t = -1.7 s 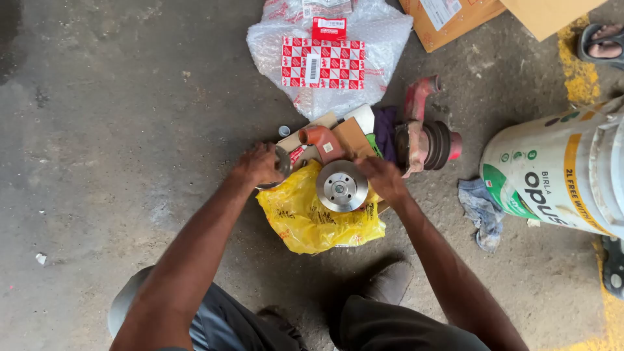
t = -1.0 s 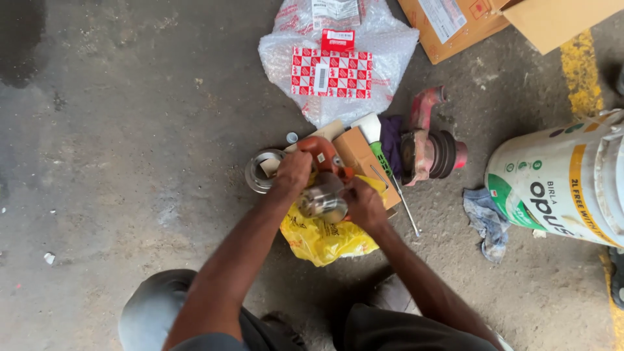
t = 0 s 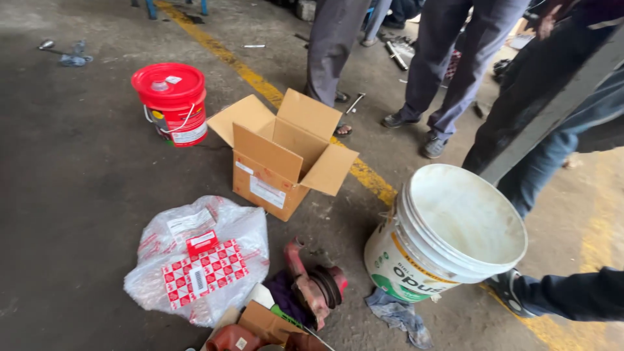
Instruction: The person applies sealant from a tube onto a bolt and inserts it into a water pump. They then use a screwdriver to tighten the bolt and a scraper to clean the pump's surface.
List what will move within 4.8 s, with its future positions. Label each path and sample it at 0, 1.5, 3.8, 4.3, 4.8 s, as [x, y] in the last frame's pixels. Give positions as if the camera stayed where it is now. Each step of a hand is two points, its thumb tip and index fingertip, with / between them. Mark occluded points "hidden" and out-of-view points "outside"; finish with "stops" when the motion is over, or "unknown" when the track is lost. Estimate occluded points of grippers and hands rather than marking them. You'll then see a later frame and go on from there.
right hand: outside [253, 280]/[251, 285] [277, 302]/[274, 296] [275, 301]/[273, 294] [262, 300]/[257, 295]

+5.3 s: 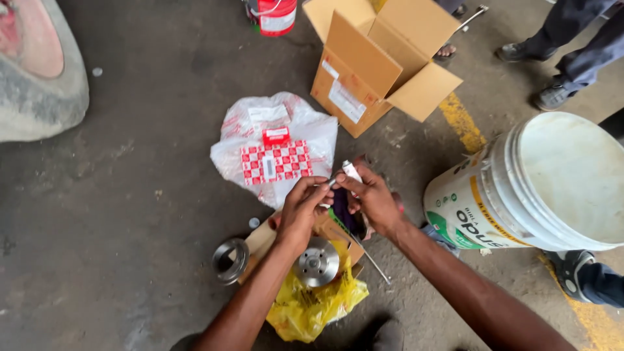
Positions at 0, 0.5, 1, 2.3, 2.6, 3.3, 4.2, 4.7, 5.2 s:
red and white sealant tube: [352, 173] [339, 180] [336, 182] hidden hidden [384, 151] [357, 180] stops
silver hollow bolt: [331, 184] [322, 176] [323, 176] hidden hidden [329, 189] [331, 198] stops
left hand: [324, 188]/[327, 184] [318, 182]/[320, 186] [320, 182]/[321, 185] [296, 169]/[302, 168] unknown
right hand: [342, 177]/[341, 181] [339, 187]/[334, 195] [337, 189]/[336, 199] [364, 177]/[360, 169] [354, 178]/[358, 174] [379, 159]/[380, 153] [349, 189]/[350, 182] stops

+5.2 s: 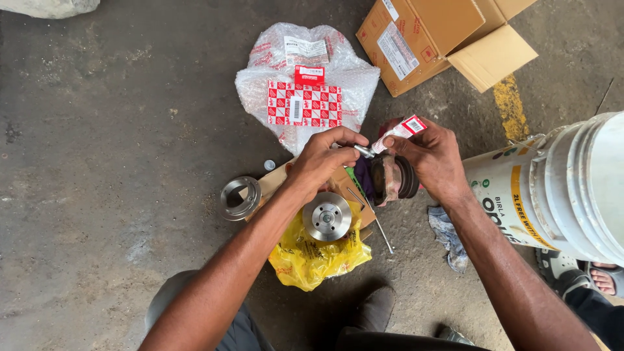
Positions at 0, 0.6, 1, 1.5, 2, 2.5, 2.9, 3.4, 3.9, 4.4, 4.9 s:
left hand: [355, 157]/[363, 147] [355, 154]/[361, 143] [356, 151]/[361, 143] [355, 156]/[362, 147] [355, 159]/[362, 151] [352, 142]/[358, 135] [351, 138]/[352, 144] [357, 143]/[357, 147] [359, 156]/[364, 147] stops
right hand: [387, 141]/[387, 133] [394, 139]/[395, 139] [387, 142]/[390, 138] [389, 138]/[393, 139] [393, 138]/[392, 138] [396, 138]/[394, 133] [383, 142]/[389, 137] [381, 142]/[389, 138] [387, 139]/[389, 139] [400, 133]/[397, 131] [381, 147]/[391, 138]

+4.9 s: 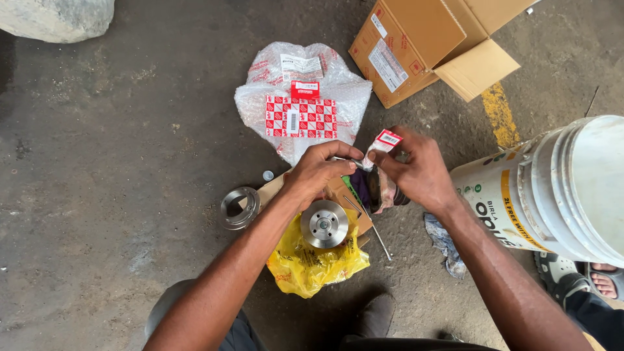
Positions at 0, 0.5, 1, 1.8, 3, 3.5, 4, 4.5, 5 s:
red and white sealant tube: [381, 147] [394, 138] [399, 133] [374, 155] [379, 151] [379, 149] [366, 168] [386, 141] [359, 156]
silver hollow bolt: [358, 164] [361, 165] [357, 149] [348, 152] [347, 153] [349, 156] [348, 153] [334, 138] [319, 131]
left hand: [352, 168]/[359, 159] [351, 168]/[359, 158] [344, 146]/[348, 148] [339, 145]/[341, 151] [341, 141]/[340, 156] [344, 145]/[341, 158] [341, 141]/[340, 156] [320, 133]/[335, 140] [303, 132]/[325, 129]
right hand: [373, 156]/[383, 147] [386, 148]/[385, 148] [390, 140]/[393, 138] [368, 162]/[373, 152] [370, 156]/[377, 147] [369, 155]/[376, 146] [362, 172]/[363, 162] [388, 140]/[388, 137] [361, 157]/[362, 147]

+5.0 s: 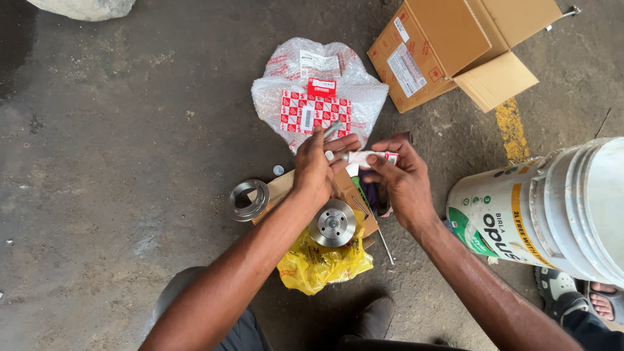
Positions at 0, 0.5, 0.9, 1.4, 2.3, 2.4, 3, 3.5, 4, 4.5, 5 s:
red and white sealant tube: [371, 158] [360, 163] [354, 166] [351, 168] [350, 170] [349, 174] [350, 174] [349, 178] [344, 177] [341, 183] [339, 183]
silver hollow bolt: [331, 130] [316, 123] [325, 126] [322, 125] [326, 124] [328, 124] [308, 111] [305, 114] [308, 112] [306, 110] [302, 112]
left hand: [316, 129]/[338, 129] [302, 126]/[328, 127] [308, 130]/[330, 134] [306, 129]/[329, 126] [310, 127]/[334, 134] [311, 126]/[334, 129] [294, 114]/[308, 131] [291, 116]/[308, 132] [295, 116]/[309, 136] [291, 113]/[305, 131] [287, 112]/[300, 132]
right hand: [373, 158]/[375, 149] [360, 163]/[364, 157] [355, 167]/[359, 161] [349, 169]/[356, 163] [346, 173]/[347, 181] [351, 168]/[345, 180] [341, 182]/[347, 180] [349, 168]/[349, 176] [348, 174]/[346, 184] [341, 174]/[336, 182] [335, 178]/[327, 190]

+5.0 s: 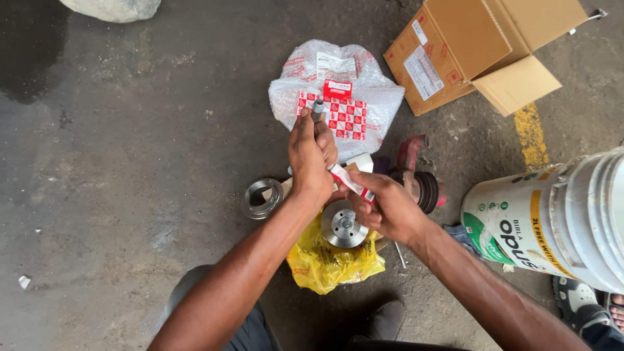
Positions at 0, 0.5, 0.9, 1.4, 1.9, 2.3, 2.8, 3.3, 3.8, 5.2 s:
orange water pump with silver hub: [343, 217] [343, 217] [343, 217] [343, 217] [344, 203] [333, 209] [321, 219] stops
red and white sealant tube: [352, 182] [333, 181] [281, 187] stops
silver hollow bolt: [318, 110] [295, 99] [313, 123] [355, 148] [381, 199] [358, 198] [339, 191] [318, 196] stops
left hand: [303, 110]/[316, 130] [280, 101]/[298, 114] [309, 124]/[320, 134] [352, 151]/[363, 162] [352, 193]/[344, 184] [319, 177]/[312, 171] [309, 189]/[305, 173] [313, 208]/[306, 191] [313, 206]/[306, 193] [311, 213]/[314, 194]
right hand: [349, 176]/[341, 188] [336, 178]/[329, 189] [332, 170]/[327, 159] [365, 156]/[364, 148] [389, 205]/[386, 201] [363, 204]/[361, 200] [347, 195]/[344, 191] [329, 195]/[328, 189] [326, 203]/[319, 196] [323, 200]/[327, 196]

